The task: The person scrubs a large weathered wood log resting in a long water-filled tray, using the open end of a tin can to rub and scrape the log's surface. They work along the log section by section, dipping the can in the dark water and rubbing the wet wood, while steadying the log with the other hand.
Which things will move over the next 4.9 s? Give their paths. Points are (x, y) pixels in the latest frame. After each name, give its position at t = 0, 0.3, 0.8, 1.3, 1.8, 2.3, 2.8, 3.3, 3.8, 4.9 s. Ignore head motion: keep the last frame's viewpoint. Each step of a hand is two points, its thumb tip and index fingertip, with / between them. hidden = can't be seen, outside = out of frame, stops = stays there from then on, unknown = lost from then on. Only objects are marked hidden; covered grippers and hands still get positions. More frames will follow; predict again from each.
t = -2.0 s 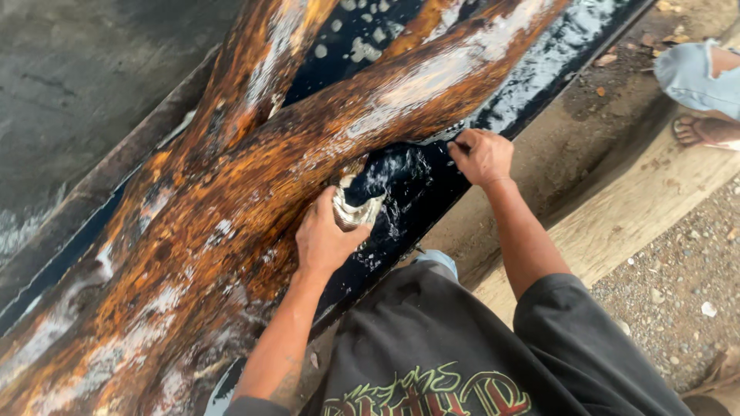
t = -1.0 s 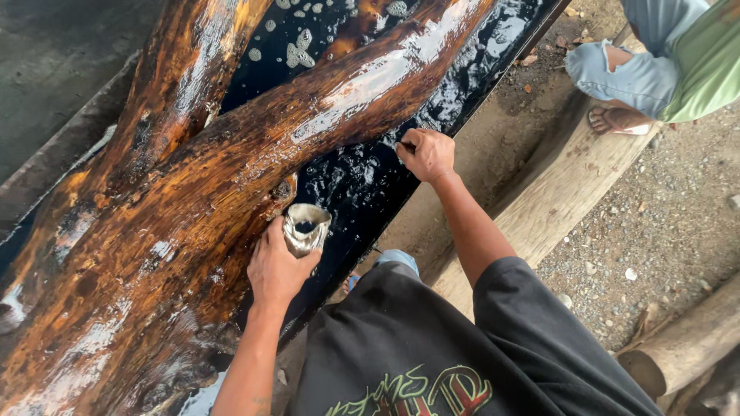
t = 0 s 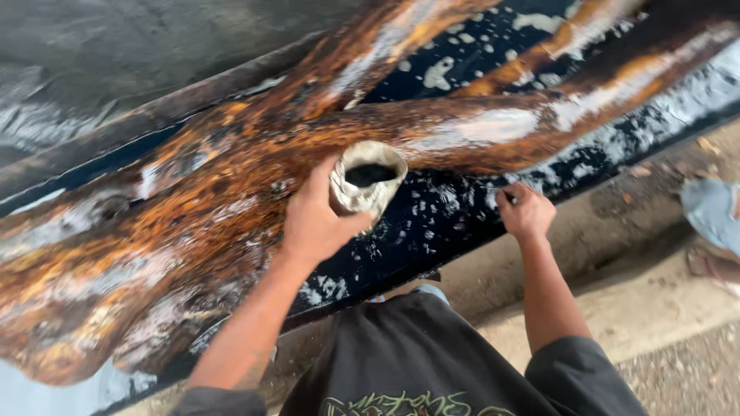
dented ribbed tin can: (368, 181) (224, 125) (146, 145) (203, 128) (313, 41) (377, 69) (367, 234) (384, 239) (410, 177) (312, 54)
left hand: (368, 213)/(333, 158) (230, 164)/(182, 97) (146, 174)/(113, 118) (200, 149)/(188, 99) (315, 49)/(304, 0) (372, 96)/(354, 14) (365, 259)/(358, 210) (381, 260)/(374, 216) (406, 207)/(378, 146) (314, 67)/(298, 10)

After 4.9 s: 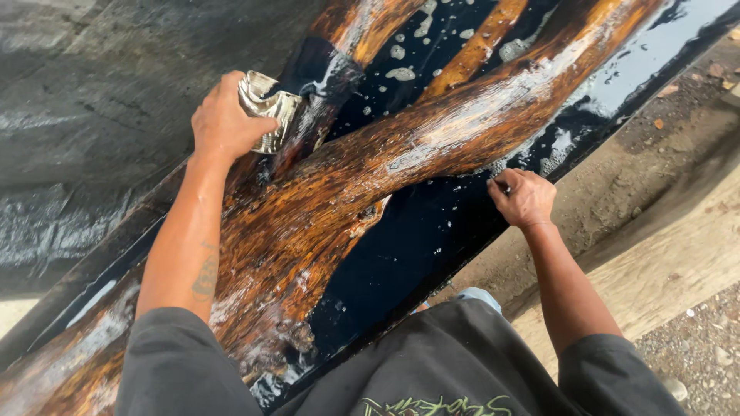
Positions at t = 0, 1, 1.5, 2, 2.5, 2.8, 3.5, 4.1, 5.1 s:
dented ribbed tin can: (268, 112) hidden hidden (370, 29) (314, 202) (393, 234) (431, 226) (427, 222) (409, 162)
right hand: (490, 181)/(500, 186) (492, 187)/(502, 193) (494, 189)/(504, 194) (492, 184)/(502, 190) (491, 184)/(501, 186) (486, 179)/(491, 175) (423, 247)/(441, 215) (449, 235)/(428, 198) (428, 173)/(401, 129)

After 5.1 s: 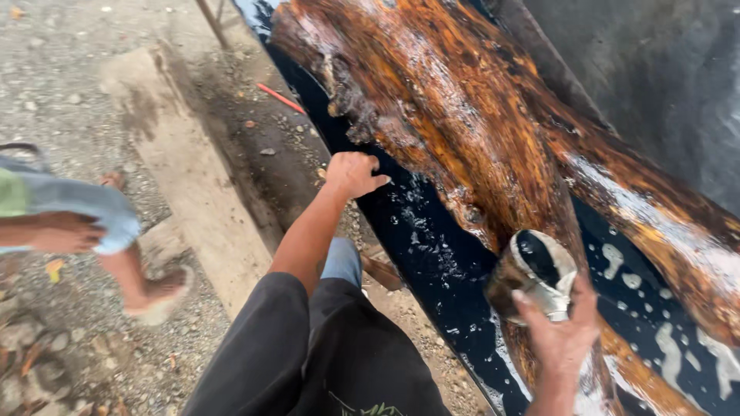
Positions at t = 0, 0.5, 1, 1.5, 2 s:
dented ribbed tin can: (532, 277) (600, 266) (561, 141) (625, 128) (591, 210)
right hand: (519, 295)/(571, 275) (584, 265)/(639, 226) (559, 147)/(589, 90) (611, 136)/(651, 84) (579, 223)/(648, 181)

